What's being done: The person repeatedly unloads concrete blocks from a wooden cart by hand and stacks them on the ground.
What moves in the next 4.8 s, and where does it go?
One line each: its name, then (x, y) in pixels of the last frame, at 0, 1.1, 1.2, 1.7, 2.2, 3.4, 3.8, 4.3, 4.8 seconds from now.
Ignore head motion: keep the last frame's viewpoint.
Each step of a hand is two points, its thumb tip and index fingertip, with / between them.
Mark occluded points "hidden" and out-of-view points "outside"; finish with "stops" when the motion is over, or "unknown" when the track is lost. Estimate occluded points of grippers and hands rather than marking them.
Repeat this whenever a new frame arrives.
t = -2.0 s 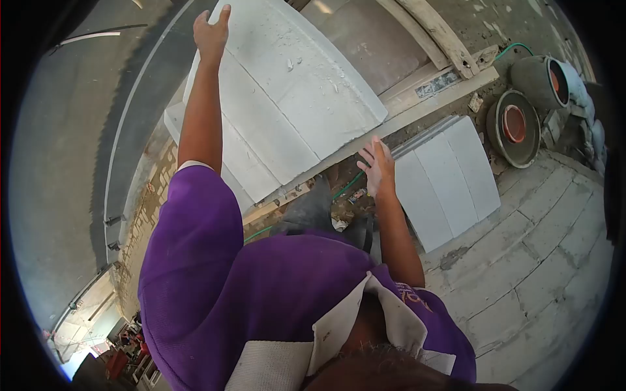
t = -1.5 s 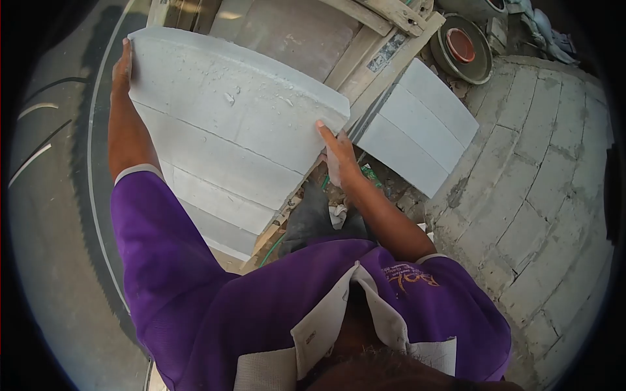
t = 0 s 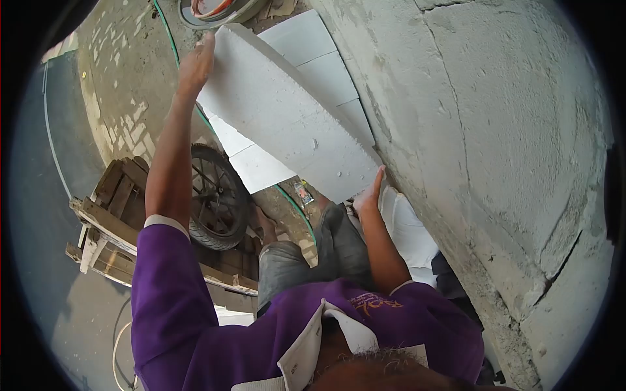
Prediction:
white concrete block: (289, 112) (319, 82) stops
white concrete block: (179, 303) (179, 303) (179, 303) (179, 303) (186, 293) (157, 298) (159, 291) (161, 291) (162, 300)
left hand: (211, 34)/(208, 49) (296, 221)/(284, 213) (276, 245)/(269, 241) (156, 315)/(157, 316) (155, 303)/(154, 303) (127, 297)/(133, 291) (122, 285)/(126, 281) (127, 298)/(132, 288) (143, 336)/(139, 322)
right hand: (385, 166)/(367, 158) (334, 198)/(345, 195) (326, 203)/(335, 199) (188, 289)/(194, 273) (179, 306)/(173, 287) (181, 315)/(167, 284) (180, 285)/(182, 256) (199, 260)/(203, 256) (220, 234)/(221, 233)

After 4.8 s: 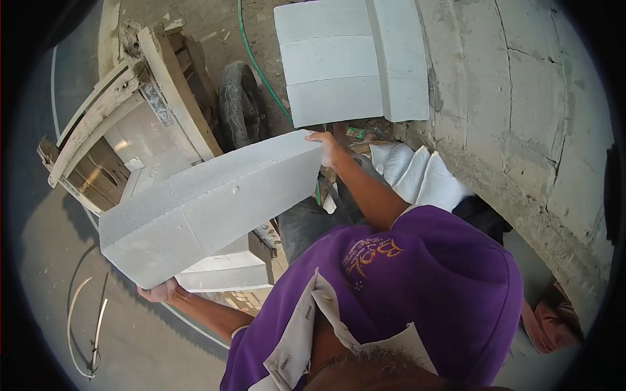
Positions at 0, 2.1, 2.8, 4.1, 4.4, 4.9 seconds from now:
white concrete block: (210, 205) hidden (354, 53) stops
white concrete block: (230, 256) (230, 256) (230, 256) (189, 249) (202, 237) (196, 234)

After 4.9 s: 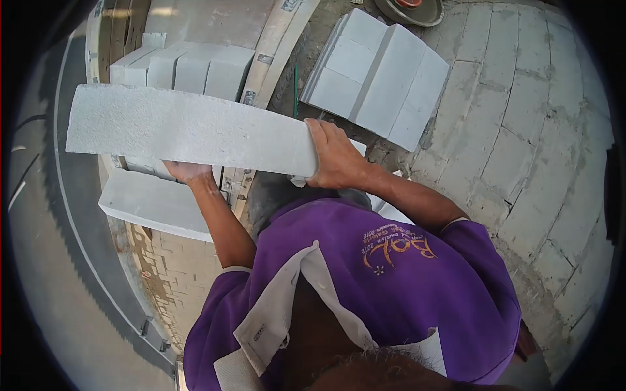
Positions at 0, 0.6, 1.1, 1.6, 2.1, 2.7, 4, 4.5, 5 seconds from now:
white concrete block: (196, 129) (410, 93) (362, 66) (349, 58) (347, 68) (357, 61) (351, 73) stops
white concrete block: (155, 203) (155, 203) hidden hidden hidden hidden (167, 199) (168, 198) (165, 217)
left hand: (159, 150)/(171, 123) (379, 51)/(380, 52) (352, 29)/(343, 35) (345, 28)/(337, 31) (352, 36)/(339, 34) (357, 41)/(344, 33) (111, 212)/(118, 217) (109, 200)/(115, 198) (111, 234)/(112, 234)
right hand: (311, 177)/(311, 120) (428, 168)/(448, 141) (368, 99)/(381, 98) (352, 86)/(366, 87) (325, 126)/(322, 128) (342, 122)/(337, 122) (188, 187)/(196, 181) (173, 190)/(189, 186) (170, 187)/(182, 194)

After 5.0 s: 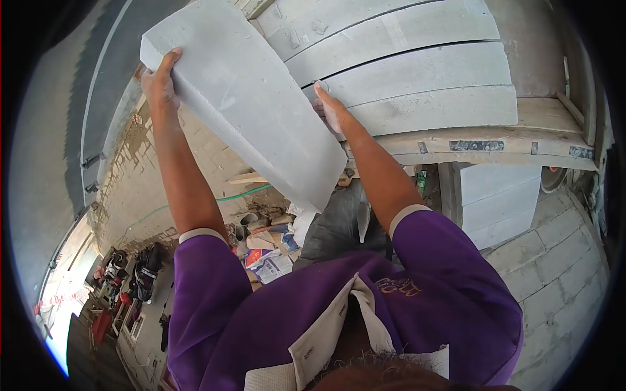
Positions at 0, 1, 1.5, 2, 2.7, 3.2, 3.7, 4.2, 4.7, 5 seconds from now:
white concrete block: (249, 103) (499, 274) (531, 253) (516, 229) (511, 210) (525, 209) (539, 208) (535, 203) (534, 199) (542, 207)
left hand: (181, 50)/(175, 52) (515, 300)/(509, 203) (557, 236)/(557, 209) (530, 183)/(528, 175) (508, 145)/(507, 145) (524, 154)/(520, 152) (540, 159)/(529, 149) (541, 160)/(533, 148) (544, 164)/(534, 152) (541, 169)/(530, 148)
right hand: (311, 87)/(302, 106) (493, 274)/(486, 228) (514, 261)/(516, 244) (521, 238)/(516, 230) (497, 250)/(485, 246) (515, 239)/(508, 233) (528, 238)/(522, 239) (546, 223)/(540, 226) (543, 220)/(540, 223) (535, 231)/(533, 236)

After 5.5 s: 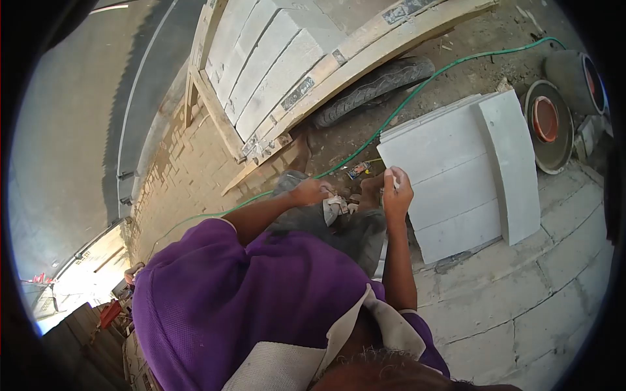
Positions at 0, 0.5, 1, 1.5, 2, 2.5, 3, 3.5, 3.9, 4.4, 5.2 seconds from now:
white concrete block: (248, 44) (248, 44) (248, 44) (248, 44) (273, 61) (268, 60) (253, 58) (254, 57) (227, 65) (192, 113) (148, 135)
left hand: (331, 195)/(329, 185) (173, 93)/(176, 88) (212, 145)/(214, 147) (215, 180)/(218, 182) (207, 128)/(211, 134) (203, 97)/(206, 106) (201, 95)/(204, 103) (201, 95)/(205, 103) (201, 96)/(203, 105) (140, 111)/(158, 95) (105, 128)/(108, 119)
right hand: (385, 172)/(390, 168) (298, 45)/(312, 42) (297, 44)/(313, 47) (324, 1)/(334, 8) outside outside/(325, 0) outside/(313, 3) outside/(304, 3) outside/(279, 2) (137, 77)/(145, 71) (83, 108)/(95, 114)

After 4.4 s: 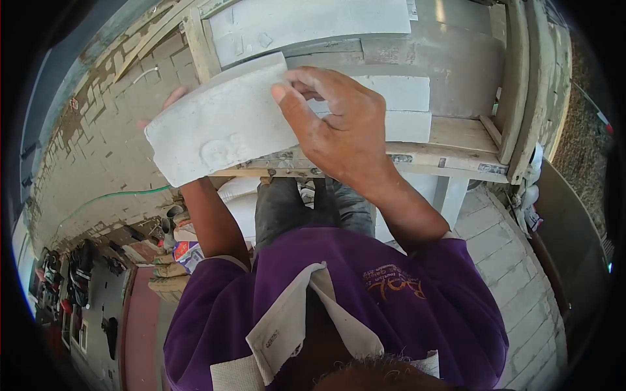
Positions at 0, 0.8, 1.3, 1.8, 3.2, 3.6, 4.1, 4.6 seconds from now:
white concrete block: (230, 117) (165, 161) (290, 233) (429, 283) (407, 230) (365, 236) (364, 232) (383, 223)
left hand: (150, 112)/(188, 77) (132, 228)/(114, 185) (393, 365)/(417, 344) (483, 370)/(473, 319) (338, 118)/(331, 111) (347, 125)/(360, 126) (346, 138)/(357, 131) (405, 189)/(399, 176)
right hand: (290, 87)/(302, 71) (361, 361)/(303, 303) (452, 380)/(435, 368) (453, 369)/(462, 355) (449, 325)/(450, 314) (430, 332)/(431, 315) (422, 316)/(416, 302) (407, 282)/(405, 277)

